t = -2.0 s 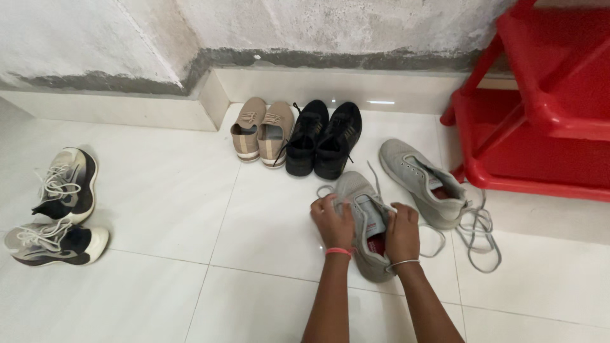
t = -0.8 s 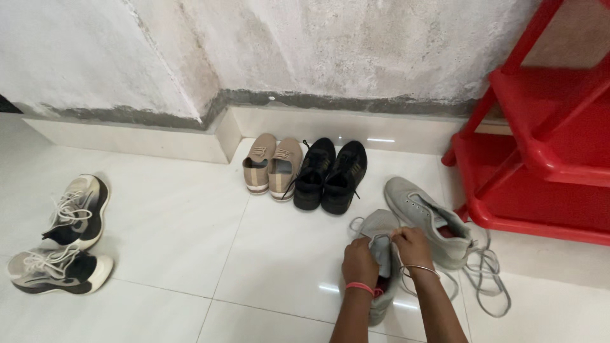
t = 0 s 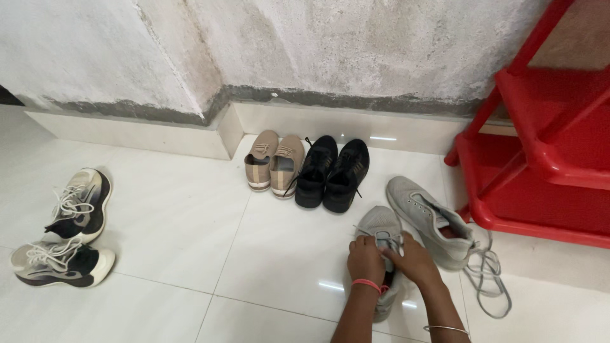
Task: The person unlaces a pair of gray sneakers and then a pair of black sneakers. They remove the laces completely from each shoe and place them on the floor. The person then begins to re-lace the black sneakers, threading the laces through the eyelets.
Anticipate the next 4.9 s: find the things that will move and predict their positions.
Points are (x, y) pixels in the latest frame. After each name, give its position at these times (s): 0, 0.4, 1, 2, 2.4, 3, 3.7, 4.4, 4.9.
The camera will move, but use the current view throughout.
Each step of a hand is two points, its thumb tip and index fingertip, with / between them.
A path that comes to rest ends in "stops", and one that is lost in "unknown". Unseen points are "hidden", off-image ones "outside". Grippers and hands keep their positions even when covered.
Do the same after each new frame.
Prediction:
gray sneaker: (383, 259) (383, 259) (390, 259) (391, 258) (387, 240) (381, 245) (385, 256) (387, 260) (382, 246)
gray sneaker: (429, 222) (429, 222) (429, 222) (429, 222) (429, 222) (429, 222) (429, 222) (429, 222) (417, 216)
gray shoelace: (388, 240) (391, 242) (433, 232) (405, 239) (392, 227) (389, 247) (453, 233) (516, 286) (505, 279)
left hand: (377, 253)/(373, 241) (375, 252)/(374, 244) (373, 250)/(373, 237) (380, 251)/(378, 236) (382, 247)/(379, 238) (383, 244)/(385, 229) (390, 244)/(379, 235) (381, 256)/(369, 231) (377, 245)/(369, 223)
right hand: (381, 246)/(404, 229) (390, 241)/(395, 249) (479, 232)/(472, 237) (398, 244)/(410, 236) (382, 244)/(388, 248) (360, 257)/(363, 258) (468, 228)/(463, 231) (492, 266)/(532, 257) (412, 258)/(417, 235)

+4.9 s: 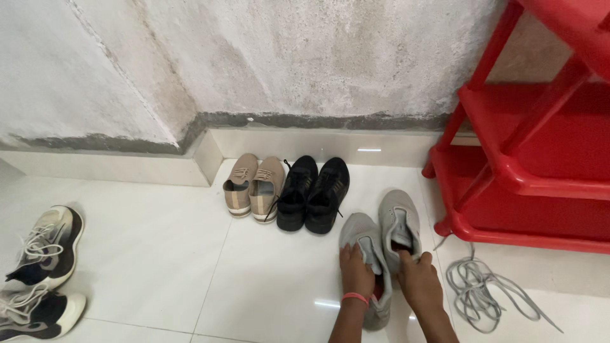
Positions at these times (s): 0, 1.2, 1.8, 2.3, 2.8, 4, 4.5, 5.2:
gray sneaker: (368, 267) (307, 150) (379, 203) stops
gray sneaker: (401, 233) (353, 153) (382, 198) (415, 226) stops
black sneaker with gold stripes: (327, 195) (327, 195) (309, 210) (340, 260) (349, 265) (356, 271) (369, 287) (376, 295)
black shoelace: (327, 185) (327, 185) (306, 204) (343, 251) (348, 253) (364, 249) (379, 258) (376, 277)
left hand: (366, 264)/(357, 242) (305, 141)/(287, 124) (338, 238)/(322, 232) (333, 254)/(327, 247) (340, 277)/(340, 263) (358, 268)/(355, 264) (367, 257)/(359, 253) (330, 230)/(334, 242)
right hand: (401, 276)/(404, 252) (352, 201)/(367, 181) (389, 219)/(397, 194) (356, 261)/(359, 253) (357, 260)/(359, 245) (365, 277)/(368, 259) (379, 268)/(386, 276) (415, 252)/(410, 256)

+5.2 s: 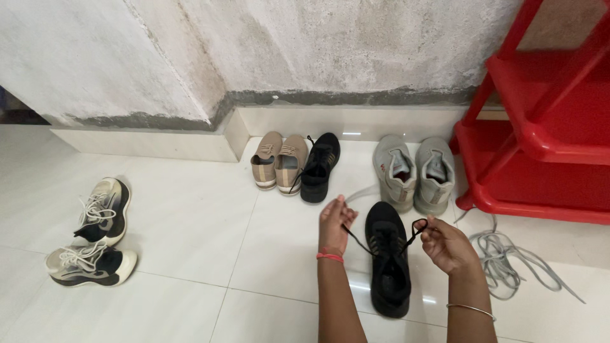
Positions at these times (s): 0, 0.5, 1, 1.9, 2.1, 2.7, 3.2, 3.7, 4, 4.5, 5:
black sneaker with gold stripes: (388, 259) (397, 256) (381, 252) (382, 252) (382, 253) (383, 253) (381, 252) (385, 251) (380, 250) stops
black shoelace: (389, 244) (388, 232) (396, 244) (385, 237) (385, 240) (391, 241) (386, 238) (389, 237) (373, 229) (381, 238) (334, 238)
left hand: (345, 196)/(348, 208) (407, 266)/(387, 219) (382, 251)/(375, 226) (371, 249)/(368, 230) (372, 247)/(370, 228) (371, 246)/(368, 227) (378, 238)/(378, 237) (379, 252)/(383, 241) (360, 219)/(358, 216) (385, 251)/(385, 238) (312, 204)/(296, 205)
right hand: (428, 218)/(423, 223) (393, 226)/(393, 213) (464, 207)/(485, 194) (394, 241)/(392, 229) (389, 245)/(390, 245) (399, 242)/(399, 237) (385, 256)/(396, 225) (395, 256)/(397, 240) (395, 255)/(396, 239) (393, 255)/(395, 238) (390, 253)/(394, 235)

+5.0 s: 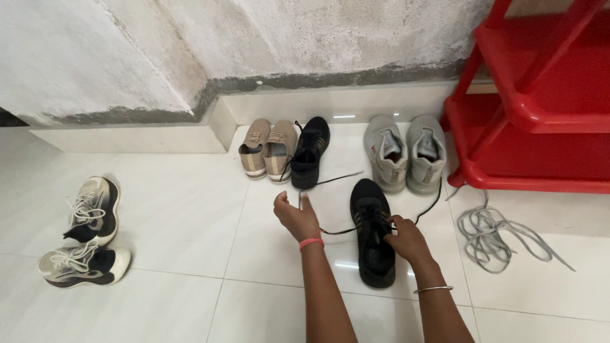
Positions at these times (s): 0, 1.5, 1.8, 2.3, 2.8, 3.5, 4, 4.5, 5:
black shoelace: (329, 227) (372, 219) (379, 218) (398, 221) (419, 211) (378, 219) (355, 216) (373, 217) (369, 223)
left hand: (304, 194)/(288, 195) (360, 232)/(355, 213) (361, 233)/(359, 218) (359, 232)/(359, 218) (359, 229)/(364, 213) (353, 218)/(347, 206) (329, 210)/(323, 198) (359, 209)/(359, 199) (367, 229)/(366, 217)
right hand: (386, 238)/(389, 219) (386, 220)/(385, 222) (392, 216)/(400, 205) (424, 208)/(429, 200) (464, 204)/(468, 202) (383, 235)/(383, 218) (390, 234)/(389, 222) stops

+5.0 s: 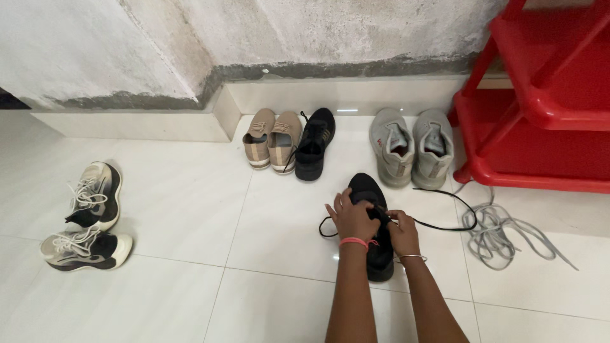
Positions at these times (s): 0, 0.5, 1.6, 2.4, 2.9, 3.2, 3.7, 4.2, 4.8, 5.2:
black shoelace: (372, 215) (346, 222) (363, 210) (335, 204) (327, 210) (329, 207) (328, 206) (330, 204) (351, 198) (383, 209)
left hand: (370, 222)/(369, 210) (324, 198)/(302, 188) (363, 205)/(361, 203) (312, 193)/(312, 192) (369, 219)/(366, 211) (371, 223)/(367, 209) (370, 214)/(368, 210) (371, 220)/(348, 203) (359, 219)/(355, 205) (356, 218)/(353, 207)
right hand: (390, 225)/(388, 214) (391, 226)/(390, 215) (391, 227)/(387, 220) (391, 229)/(387, 221) (390, 229)/(387, 220) (388, 230)/(383, 223) (389, 228)/(384, 223) (371, 221)/(368, 208) (390, 214)/(391, 209) (422, 205)/(419, 204)

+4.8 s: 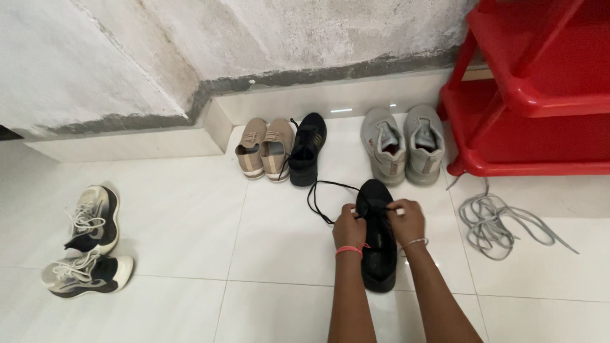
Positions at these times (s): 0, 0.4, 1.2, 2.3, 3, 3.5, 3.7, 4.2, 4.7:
black shoelace: (350, 200) (383, 208) (410, 222) (401, 211) (417, 206) (420, 208) (440, 210) (435, 206) (427, 206)
right hand: (390, 213)/(391, 207) (421, 201)/(418, 200) (469, 202)/(484, 201) (403, 208)/(403, 204) (460, 197)/(457, 194) (420, 202)/(418, 203) (482, 199)/(492, 196) (409, 209)/(411, 211) (433, 203)/(430, 203)

